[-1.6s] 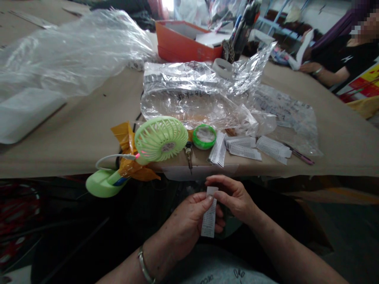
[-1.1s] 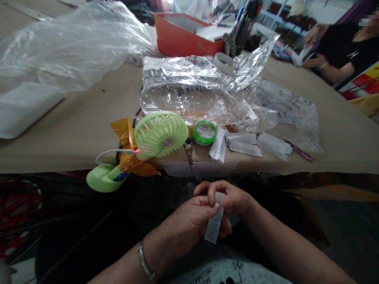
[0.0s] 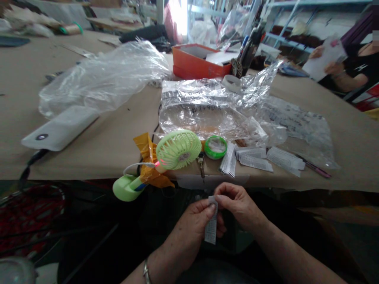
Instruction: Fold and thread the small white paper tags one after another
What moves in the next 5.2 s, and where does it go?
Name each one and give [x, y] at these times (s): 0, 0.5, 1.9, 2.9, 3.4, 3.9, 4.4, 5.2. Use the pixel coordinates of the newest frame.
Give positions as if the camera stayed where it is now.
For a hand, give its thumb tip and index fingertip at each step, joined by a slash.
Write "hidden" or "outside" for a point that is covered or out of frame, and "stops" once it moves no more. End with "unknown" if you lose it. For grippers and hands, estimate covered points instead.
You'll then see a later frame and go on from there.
stack of white paper tags: [211, 220] [205, 190] hidden hidden hidden hidden hidden hidden
white paper tag: hidden hidden hidden [236, 162] [233, 200] [231, 206] [237, 203] hidden
white paper tag: hidden hidden hidden hidden [259, 160] [259, 169] [245, 205] [239, 212]
left hand: [218, 204]/[224, 216] [204, 192]/[208, 195] [202, 198]/[203, 192] [226, 213]/[229, 216] [242, 188]/[242, 192] [239, 194]/[240, 197] [248, 196]/[247, 198] [243, 202]/[241, 206]
right hand: [215, 197]/[217, 201] [207, 190]/[209, 194] [228, 168]/[221, 165] [245, 177]/[241, 175] [250, 193]/[245, 180] [259, 175]/[254, 174] [244, 214]/[239, 216] [292, 175]/[285, 174]

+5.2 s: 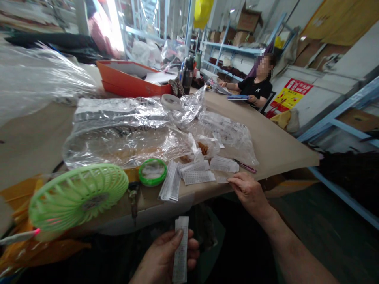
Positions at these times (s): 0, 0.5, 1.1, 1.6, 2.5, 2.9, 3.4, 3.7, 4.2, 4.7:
white paper tag: [181, 248] [176, 256] hidden hidden hidden hidden hidden hidden hidden hidden
white paper tag: [224, 179] [202, 212] [166, 259] [161, 263] [146, 283] [141, 246] [136, 235] [136, 230] [137, 232] [141, 240]
left hand: [189, 230]/[190, 234] [185, 231]/[191, 237] [170, 237]/[176, 235] [165, 239]/[176, 241] [156, 253]/[164, 273] [143, 253]/[151, 251] [131, 240]/[139, 242] [132, 237]/[140, 239] [131, 241]/[138, 244] [151, 251]/[153, 245]
right hand: [230, 182]/[226, 182] [208, 205]/[203, 208] [175, 249]/[168, 257] [182, 241]/[171, 236] [156, 246]/[159, 247] [143, 240]/[150, 244] [138, 234]/[142, 239] [139, 230]/[141, 235] [139, 238]/[140, 237] [182, 202]/[175, 194]

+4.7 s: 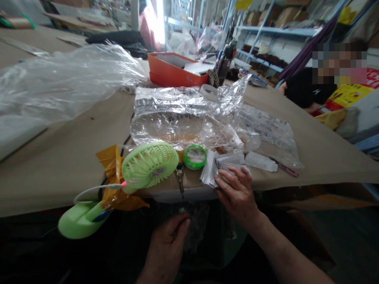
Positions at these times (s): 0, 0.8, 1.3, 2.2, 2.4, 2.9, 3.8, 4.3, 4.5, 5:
white paper tag: [213, 173] [211, 220] [212, 227] hidden hidden hidden hidden hidden hidden hidden
white paper tag: hidden [235, 169] [240, 181] [219, 229] [218, 225] [217, 231] [212, 260] hidden hidden hidden
white paper tag: hidden hidden hidden hidden [262, 158] [263, 176] [202, 238] [203, 251] [200, 256] [193, 262]
left hand: [191, 222]/[192, 218] [218, 206]/[220, 209] [219, 209]/[220, 212] [226, 213]/[224, 212] [223, 214]/[220, 212] [222, 219]/[220, 217] [205, 215]/[212, 218] [211, 223]/[218, 234] [209, 226]/[217, 241] [206, 241]/[211, 251]
right hand: [219, 188]/[213, 179] [230, 194]/[229, 177] [243, 186]/[238, 185] [236, 223]/[229, 211] [253, 179]/[259, 161] [271, 179]/[265, 177] [209, 237]/[205, 243] [209, 220]/[209, 215] [203, 220]/[208, 224] [212, 255]/[191, 237]

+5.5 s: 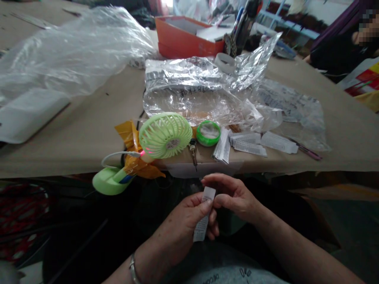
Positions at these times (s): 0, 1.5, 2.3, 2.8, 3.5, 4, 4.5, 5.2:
white paper tag: [204, 215] [196, 176] [196, 170] hidden hidden hidden hidden hidden
white paper tag: hidden hidden hidden hidden [226, 149] [234, 168] [222, 191] [228, 202]
white paper tag: hidden hidden hidden hidden hidden [253, 142] [253, 142] [237, 183]
left hand: [215, 199]/[216, 212] [194, 179]/[198, 183] [191, 173]/[197, 177] [193, 187]/[196, 177] [207, 200]/[211, 201] [228, 174]/[236, 180] [229, 179]/[228, 181] [235, 179]/[237, 182]
right hand: [214, 200]/[204, 181] [200, 178]/[200, 183] [200, 171]/[200, 176] [218, 146]/[213, 138] [230, 169]/[225, 158] [240, 183]/[235, 184] [243, 160]/[244, 146] [235, 194]/[230, 198]

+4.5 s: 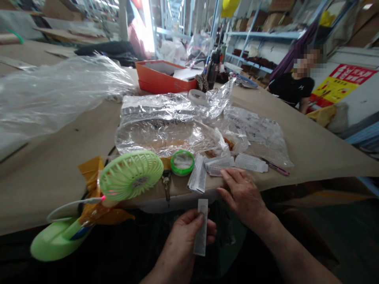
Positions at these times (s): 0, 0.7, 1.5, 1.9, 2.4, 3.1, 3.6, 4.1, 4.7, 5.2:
white paper tag: [201, 227] [204, 244] hidden hidden hidden hidden hidden hidden hidden hidden
white paper tag: [221, 171] [204, 224] [206, 232] [205, 238] hidden hidden hidden hidden hidden hidden
white paper tag: hidden hidden [252, 163] [262, 174] [192, 242] [192, 252] [190, 254] [186, 253] [178, 249] [167, 217]
left hand: [208, 212]/[208, 213] [210, 214]/[214, 215] [211, 221]/[209, 223] [210, 224]/[210, 226] [199, 226]/[203, 226] [196, 231]/[204, 239] [198, 234]/[205, 246] [194, 232]/[201, 242] [189, 232]/[195, 245] [168, 221]/[170, 220]
right hand: [219, 188]/[219, 173] [212, 231]/[208, 237] [251, 183]/[248, 173] [267, 181]/[261, 179] [200, 238]/[195, 239] [202, 239]/[191, 216] [199, 238]/[187, 217] [195, 237]/[189, 220] [188, 224]/[191, 229] [174, 218]/[175, 222]

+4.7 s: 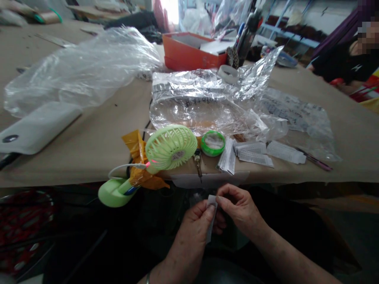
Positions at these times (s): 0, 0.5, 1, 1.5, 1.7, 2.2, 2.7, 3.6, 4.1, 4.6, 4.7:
white paper tag: [210, 217] [200, 188] [202, 185] [201, 183] [204, 194] [201, 192] hidden hidden hidden hidden hidden
white paper tag: hidden hidden hidden hidden hidden [231, 158] [234, 194] [235, 204] hidden hidden hidden
white paper tag: hidden hidden hidden hidden hidden hidden [258, 155] [255, 187] [244, 206] [240, 207] [239, 209]
white paper tag: hidden hidden hidden hidden hidden hidden hidden hidden [288, 147] [282, 169] [297, 167]
left hand: [219, 205]/[224, 217] [200, 193]/[202, 192] [199, 188]/[203, 189] [198, 186]/[203, 189] [199, 194]/[203, 197] [209, 202]/[211, 201] [241, 186]/[243, 190] [242, 190]/[243, 194] [247, 198]/[241, 199] [242, 200]/[237, 201] [241, 200]/[236, 202]
right hand: [217, 198]/[219, 203] [206, 190]/[207, 194] [206, 186]/[206, 190] [205, 184]/[204, 188] [212, 196]/[210, 194] [237, 174]/[231, 166] [244, 213]/[236, 211] [256, 191]/[251, 193] [278, 167]/[284, 149] [297, 172]/[288, 168] [303, 170]/[295, 167]

